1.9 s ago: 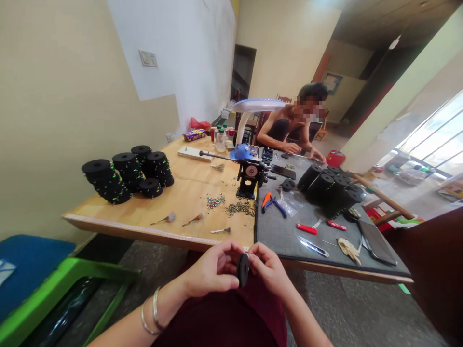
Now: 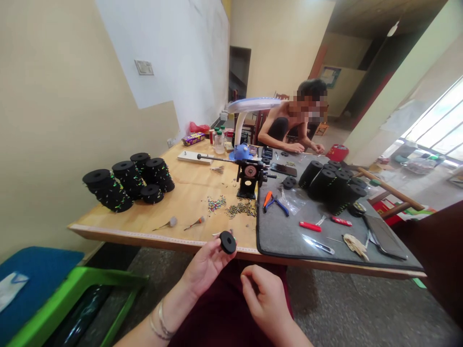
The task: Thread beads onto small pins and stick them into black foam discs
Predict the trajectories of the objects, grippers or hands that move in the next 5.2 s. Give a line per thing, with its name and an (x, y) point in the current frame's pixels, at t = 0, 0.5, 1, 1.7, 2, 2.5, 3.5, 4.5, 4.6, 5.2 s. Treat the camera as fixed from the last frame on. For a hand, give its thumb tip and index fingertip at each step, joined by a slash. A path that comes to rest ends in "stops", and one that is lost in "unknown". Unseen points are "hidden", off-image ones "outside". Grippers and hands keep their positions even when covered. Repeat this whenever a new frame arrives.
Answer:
black foam disc: (228, 242) (233, 250) (234, 255) (231, 254) (235, 269) (231, 279) (229, 279) (238, 273) (239, 272) (241, 271)
left hand: (222, 241)/(225, 236) (235, 259)/(228, 235) (232, 266)/(229, 246) (231, 265)/(232, 243) (235, 276)/(236, 267) (227, 275)/(232, 274) (230, 275)/(233, 266) (233, 273)/(235, 244) (235, 273)/(238, 247) (238, 276)/(238, 254)
right hand: (244, 279)/(241, 285) (244, 264)/(240, 271) (244, 269)/(241, 272) (244, 270)/(240, 273) (244, 272)/(240, 276) (243, 277)/(239, 275) (240, 282)/(238, 276) (245, 265)/(248, 278) stops

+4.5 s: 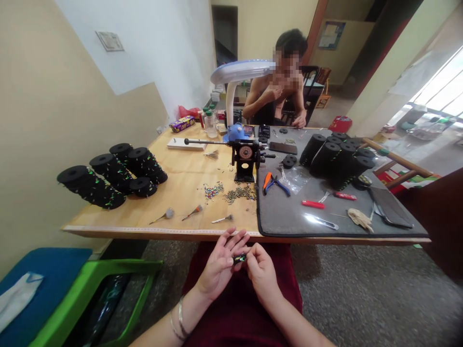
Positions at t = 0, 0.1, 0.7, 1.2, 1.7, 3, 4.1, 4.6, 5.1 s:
black foam disc: (239, 258) (241, 257) (243, 255) (239, 255) (239, 257) (243, 266) (243, 267) (244, 267) (244, 263)
left hand: (234, 259)/(235, 230) (236, 259)/(238, 233) (240, 261)/(239, 239) (237, 255)/(233, 235) (246, 267)/(243, 248) (240, 272)/(243, 257) (250, 264)/(249, 258) (248, 268)/(247, 262) (250, 262)/(247, 259)
right hand: (246, 250)/(251, 261) (248, 248)/(251, 260) (248, 249)/(252, 259) (249, 246)/(255, 255) (252, 254)/(246, 256) (247, 254)/(250, 260) (250, 263)/(246, 266) (248, 257)/(249, 263) (249, 258)/(247, 261)

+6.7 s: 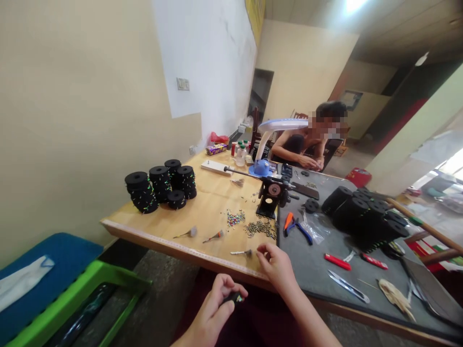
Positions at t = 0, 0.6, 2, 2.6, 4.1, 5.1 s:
black foam disc: (234, 299) (223, 294) (230, 295) stops
left hand: (233, 300)/(233, 291) (222, 296)/(223, 289) (232, 297)/(233, 280) (232, 299)/(234, 281) (235, 309)/(237, 282) (233, 299)/(235, 282)
right hand: (260, 252)/(258, 254) (236, 229)/(235, 230) (242, 294)/(244, 302) (243, 294)/(244, 301) (243, 299)/(243, 306) (243, 301)/(239, 306)

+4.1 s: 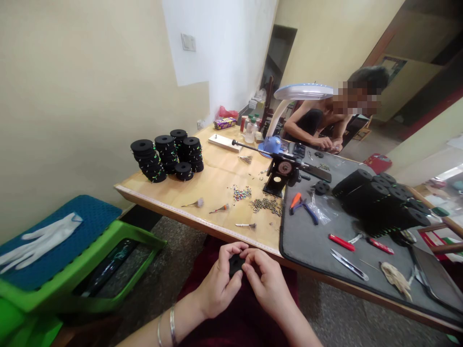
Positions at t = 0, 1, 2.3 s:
right hand: (247, 265)/(246, 271) (247, 267)/(243, 271) (252, 262)/(251, 260)

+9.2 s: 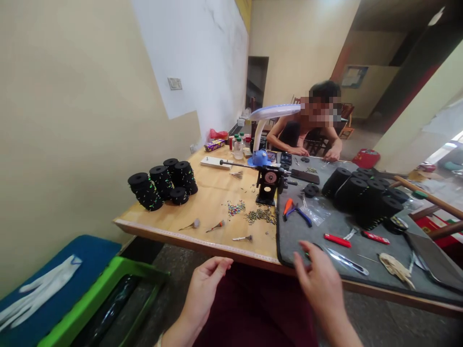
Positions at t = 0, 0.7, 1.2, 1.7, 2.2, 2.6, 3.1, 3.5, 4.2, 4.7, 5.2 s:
orange bead threader with gray tab: (217, 226) (217, 226) (221, 222) (229, 267) (241, 290) (243, 293) (241, 290) (241, 287) (236, 283) (237, 283) (241, 289)
left hand: (229, 261)/(232, 264) (245, 272)/(249, 280) (223, 229)/(225, 221) (235, 268)/(233, 264) (252, 295)/(245, 296) (251, 297)/(243, 297) (249, 295)/(242, 296) (253, 294)/(249, 293) (246, 283)/(243, 288) (246, 285)/(244, 287) (247, 290)/(247, 296)
right hand: (294, 254)/(295, 244) (241, 279)/(245, 285) (260, 279)/(260, 287) (258, 279)/(259, 290) (251, 285)/(254, 297) (246, 288)/(250, 298) (245, 287)/(248, 298) (251, 283)/(253, 295) (250, 290)/(256, 304) (248, 292)/(254, 305) (251, 285)/(252, 296)

